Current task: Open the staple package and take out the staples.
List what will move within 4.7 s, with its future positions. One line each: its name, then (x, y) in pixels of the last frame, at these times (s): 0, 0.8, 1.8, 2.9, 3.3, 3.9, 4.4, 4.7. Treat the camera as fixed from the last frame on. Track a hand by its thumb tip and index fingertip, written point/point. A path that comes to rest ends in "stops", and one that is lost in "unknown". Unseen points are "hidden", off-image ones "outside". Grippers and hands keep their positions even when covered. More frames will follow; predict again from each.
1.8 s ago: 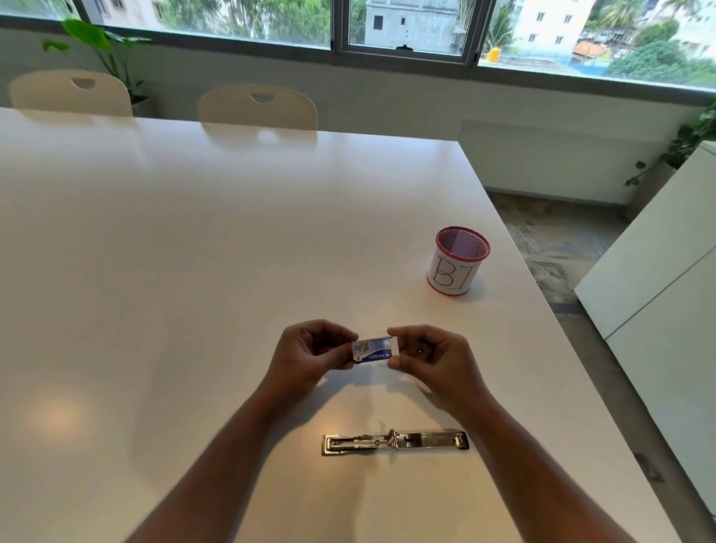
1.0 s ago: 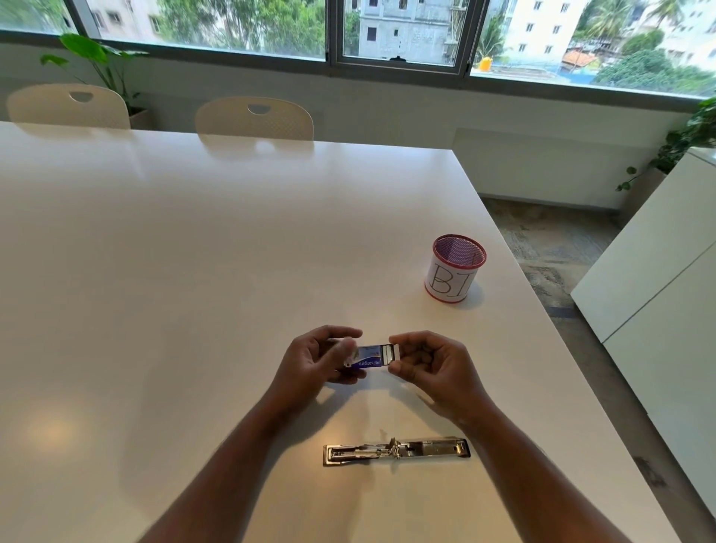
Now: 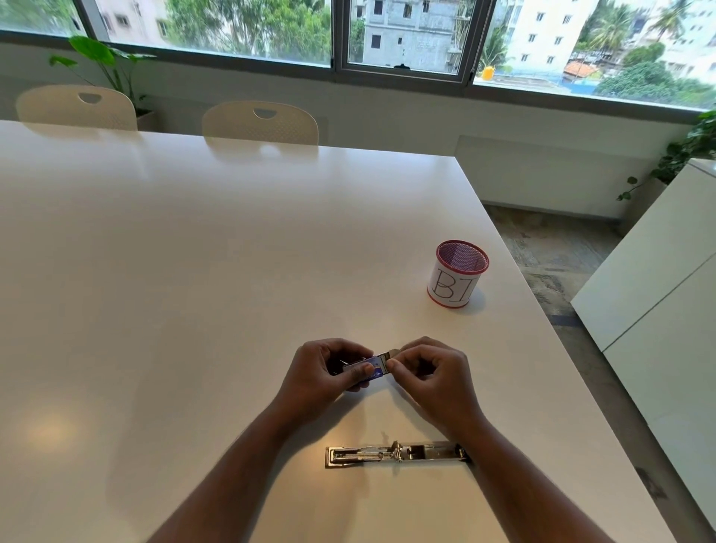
small blue staple box: (371, 367) (371, 368) (371, 357) (362, 360) (360, 361) (358, 350) stops
strip of metal staples: hidden hidden (402, 347) (382, 361) (390, 361) (396, 354) stops
left hand: (373, 367)/(372, 353) (372, 369)/(373, 353) (365, 359)/(373, 337) (363, 358)/(366, 341) (365, 359)/(363, 341) (338, 356)/(360, 336) stops
right hand: (391, 365)/(394, 365) (390, 363)/(393, 363) (409, 349)/(407, 346) (387, 363)/(387, 361) (394, 355)/(395, 353) (399, 351)/(400, 352) stops

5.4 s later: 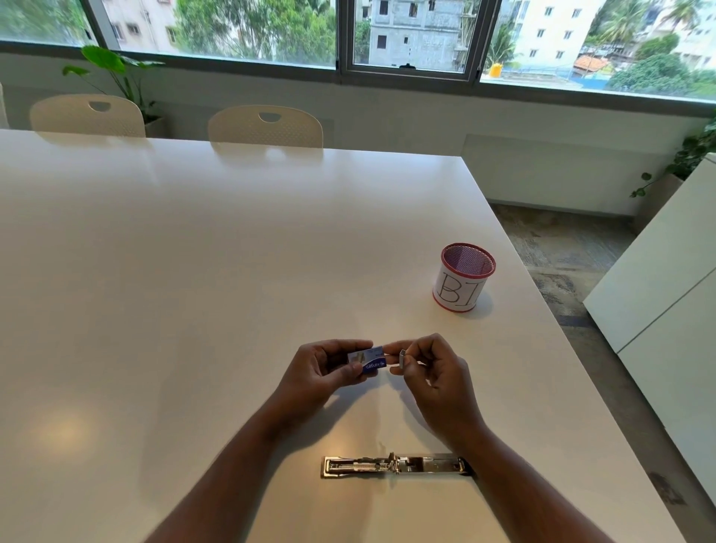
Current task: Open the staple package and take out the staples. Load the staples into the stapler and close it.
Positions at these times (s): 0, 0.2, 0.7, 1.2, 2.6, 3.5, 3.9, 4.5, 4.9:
small blue staple box: (367, 359) (368, 359) (376, 338) (389, 292) (393, 296) stops
strip of metal staples: (402, 359) (406, 357) (406, 348) (414, 339) (371, 390) (356, 466) stops
silver and black stapler: (394, 465) (394, 465) (394, 465) (394, 465) (394, 465) (370, 466) stops
left hand: (362, 367)/(367, 343) (359, 366)/(370, 345) (377, 348)/(379, 331) (387, 299)/(389, 280) (368, 399)/(369, 383) (345, 477)/(343, 451) stops
right hand: (405, 357)/(407, 357) (409, 354)/(410, 354) (411, 349)/(413, 342) (420, 343)/(417, 334) (378, 397)/(377, 384) (361, 469)/(368, 455) (367, 473)/(365, 457) (367, 475)/(356, 440) (365, 476)/(362, 451)

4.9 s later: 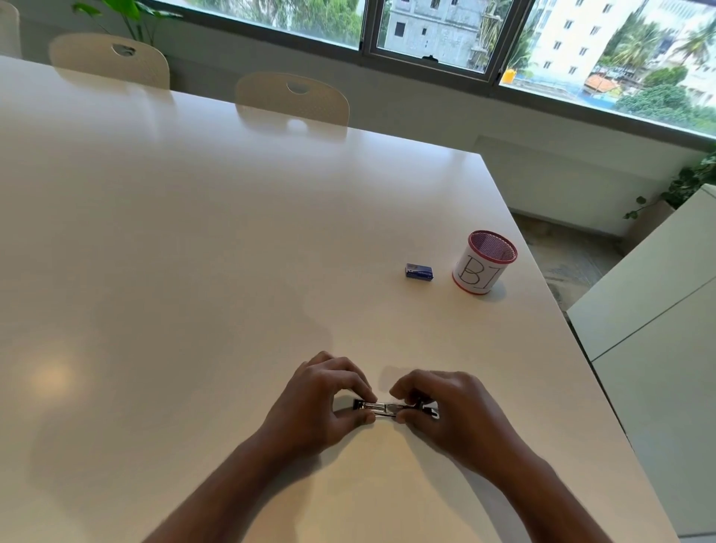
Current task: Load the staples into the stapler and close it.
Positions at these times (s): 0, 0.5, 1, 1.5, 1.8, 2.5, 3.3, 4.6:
silver and black stapler: (395, 411) (396, 410) (392, 410) (396, 411) (410, 411) (385, 409) (418, 413) (393, 408)
right hand: (396, 419)/(395, 397) (397, 424)/(413, 416) (375, 424)/(390, 410) (383, 422)/(395, 408) (419, 422)/(430, 402) (391, 427)/(391, 414) (452, 433)/(449, 409) (406, 404)/(406, 370)

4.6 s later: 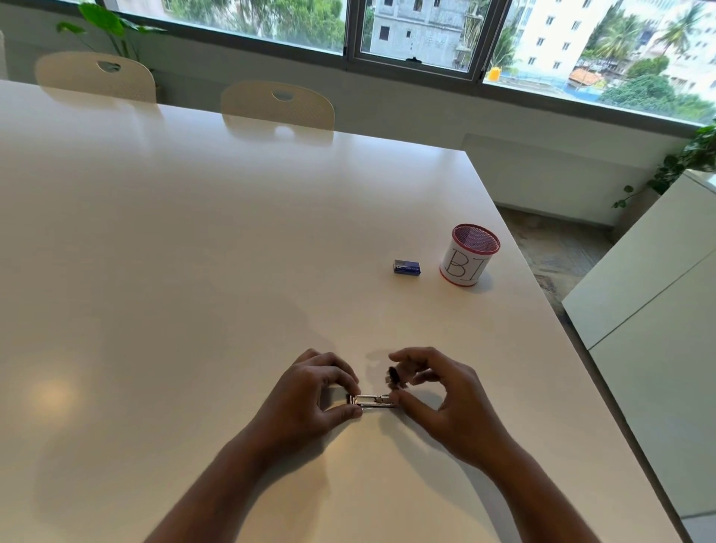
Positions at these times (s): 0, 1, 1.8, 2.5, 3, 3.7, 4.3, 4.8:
silver and black stapler: (383, 397) (381, 404) (384, 404) (384, 402) (381, 396) (408, 382) (444, 333) (444, 331)
left hand: (364, 412)/(359, 396) (348, 410)/(364, 390) (383, 424)/(378, 388) (382, 421)/(376, 381) (371, 422)/(372, 379) (393, 399)/(391, 359) (421, 343)/(421, 308) (420, 339)/(416, 303)
right hand: (394, 393)/(392, 360) (372, 415)/(376, 390) (373, 412)/(382, 394) (373, 411)/(380, 390) (386, 411)/(384, 386) (417, 391)/(410, 372) (469, 345)/(461, 322) (466, 338)/(456, 322)

